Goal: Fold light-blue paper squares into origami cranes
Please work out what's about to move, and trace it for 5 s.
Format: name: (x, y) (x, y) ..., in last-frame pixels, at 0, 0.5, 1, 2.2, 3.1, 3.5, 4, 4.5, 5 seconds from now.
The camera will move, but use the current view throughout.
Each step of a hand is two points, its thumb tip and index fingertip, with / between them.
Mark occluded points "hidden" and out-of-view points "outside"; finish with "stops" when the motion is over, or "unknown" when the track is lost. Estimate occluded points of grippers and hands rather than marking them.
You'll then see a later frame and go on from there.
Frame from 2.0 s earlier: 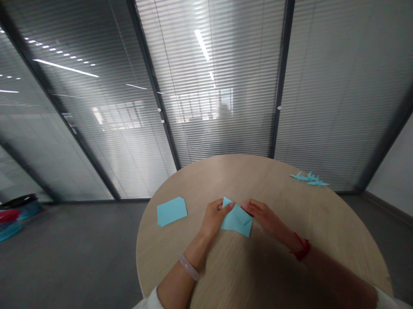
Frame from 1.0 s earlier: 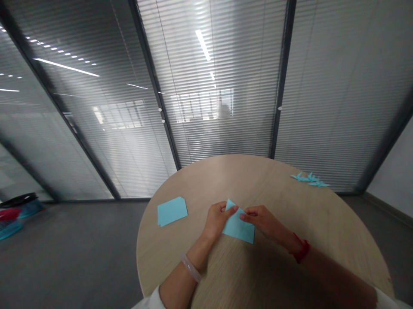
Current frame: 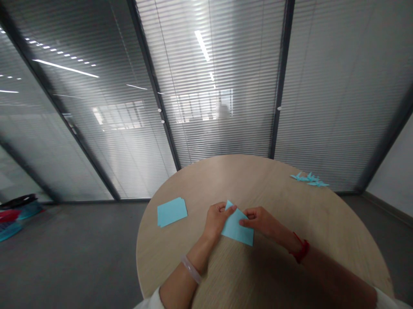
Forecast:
partly folded light-blue origami paper: (237, 227) (237, 228) (236, 228) (237, 229) (230, 225) (222, 215) (237, 228) (233, 223) (232, 221)
left hand: (238, 207)/(233, 215) (237, 205)/(236, 212) (231, 202)/(235, 211) (241, 212)/(232, 218) (233, 206)/(227, 212) (222, 198)/(216, 206) (240, 211)/(232, 219) (235, 205)/(229, 212) (233, 203)/(227, 211)
right hand: (238, 223)/(239, 224) (237, 224)/(241, 227) (237, 225)/(239, 227) (238, 222)/(242, 229) (237, 220)/(245, 231) (243, 209)/(239, 215) (240, 215)/(241, 218) (241, 216)/(244, 221) (243, 208)/(243, 210)

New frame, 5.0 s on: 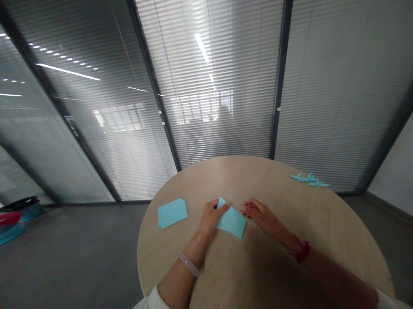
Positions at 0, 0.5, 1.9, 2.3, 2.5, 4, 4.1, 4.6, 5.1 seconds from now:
partly folded light-blue origami paper: (232, 221) (237, 227) (246, 230) (245, 228) (233, 209) (240, 210) stops
left hand: (232, 203)/(226, 211) (236, 206)/(228, 215) (243, 221)/(242, 229) (242, 219)/(242, 227) (231, 204)/(235, 208) (243, 215)/(244, 218) (243, 215)/(245, 219) (242, 214)/(244, 219) (247, 224)/(244, 218)
right hand: (242, 208)/(242, 210) (239, 215)/(248, 226) (242, 212)/(240, 211) (247, 204)/(241, 200) (250, 208)/(239, 200) (243, 211)/(247, 203) (243, 211)/(247, 200) stops

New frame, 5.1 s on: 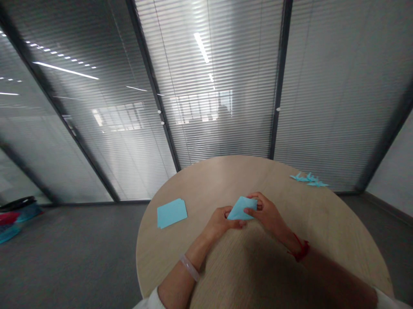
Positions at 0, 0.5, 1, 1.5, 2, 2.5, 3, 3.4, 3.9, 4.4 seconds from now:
partly folded light-blue origami paper: (243, 209) (244, 203) (245, 202) (246, 200) (246, 200) (243, 207) (242, 211) (242, 212) (239, 205) (239, 203)
left hand: (247, 225)/(245, 219) (237, 209)/(235, 208) (233, 204)/(235, 202) (230, 201)/(235, 201) (226, 198)/(225, 190) (242, 219)/(241, 223) (244, 224)/(244, 230) (247, 226)/(248, 233) (244, 215)/(245, 223) (245, 213)/(245, 221)
right hand: (245, 210)/(247, 200) (247, 204)/(250, 196) (248, 203)/(251, 194) (249, 202)/(252, 193) (249, 201)/(253, 193) (246, 209)/(247, 194) (246, 212)/(245, 195) (244, 215)/(241, 195) (241, 216)/(244, 191) (243, 213)/(245, 195)

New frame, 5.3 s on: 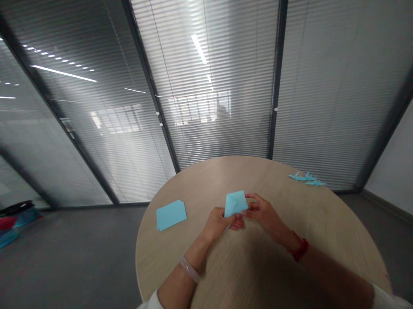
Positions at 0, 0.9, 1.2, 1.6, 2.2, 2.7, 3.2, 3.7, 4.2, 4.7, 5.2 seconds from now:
partly folded light-blue origami paper: (236, 203) (242, 197) (247, 193) (242, 195) (235, 203) (234, 203) (243, 195) (238, 202) (237, 202) (236, 206) (234, 208)
left hand: (243, 215)/(242, 223) (240, 213)/(240, 220) (236, 212)/(237, 219) (232, 206)/(231, 203) (243, 218)/(237, 210) (241, 217)/(235, 208) (235, 215)/(229, 205) (239, 217)/(231, 195) (227, 205)/(228, 197) (235, 208)/(234, 206) (235, 207)/(233, 206)
right hand: (241, 213)/(242, 198) (248, 203)/(252, 191) (252, 199)/(258, 190) (248, 202)/(253, 193) (241, 211)/(243, 199) (238, 214)/(239, 201) (247, 202)/(250, 196) (241, 211)/(241, 203) (242, 209)/(243, 192) (243, 211)/(235, 203) (242, 209)/(245, 211)

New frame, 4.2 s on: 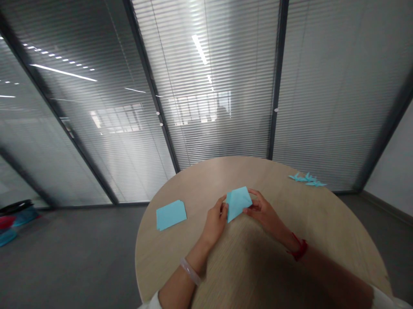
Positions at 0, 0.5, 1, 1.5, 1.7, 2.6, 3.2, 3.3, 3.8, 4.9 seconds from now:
partly folded light-blue origami paper: (238, 202) (237, 206) (235, 207) (236, 207) (237, 208) (233, 209) (236, 223) (236, 221) (233, 218) (228, 220)
left hand: (228, 205)/(228, 197) (235, 208)/(235, 206) (236, 207)/(234, 206) (235, 209)/(234, 205) (236, 212)/(229, 203) (236, 213)/(229, 202) (235, 209)/(237, 215) (235, 207)/(236, 214) (229, 201)/(232, 210) (225, 200)/(231, 205)
right hand: (243, 209)/(244, 192) (243, 211)/(236, 202) (243, 208)/(245, 210) (246, 207)/(247, 195) (246, 205)/(248, 195) (242, 208)/(242, 208) (241, 213)/(240, 209) (242, 211)/(241, 206) (245, 209)/(237, 209) (241, 222)/(231, 221)

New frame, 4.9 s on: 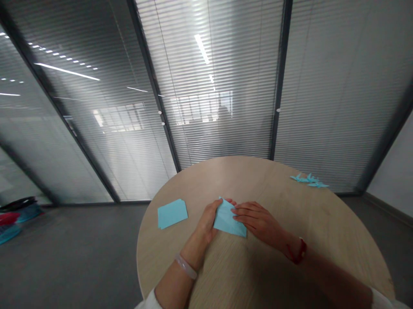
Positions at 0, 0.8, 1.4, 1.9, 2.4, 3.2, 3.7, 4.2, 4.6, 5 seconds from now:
partly folded light-blue origami paper: (229, 220) (228, 221) (236, 223) (235, 225) (235, 227) (234, 229) (234, 231) (234, 232) (237, 229) (236, 228)
left hand: (226, 199)/(232, 205) (230, 203)/(234, 205) (237, 207)/(240, 206) (236, 205)/(237, 211) (234, 204)/(235, 211) (230, 199)/(236, 211) (231, 200)/(235, 214) (230, 201)/(233, 216) (241, 214)/(233, 219) (240, 212)/(233, 218)
right hand: (241, 222)/(232, 220) (239, 224)/(231, 222) (237, 214)/(240, 223) (236, 216)/(238, 225) (236, 217)/(240, 228) (236, 219)/(243, 229) (235, 221)/(242, 231) (235, 222)/(243, 232) (238, 218)/(249, 228) (237, 219)/(252, 228)

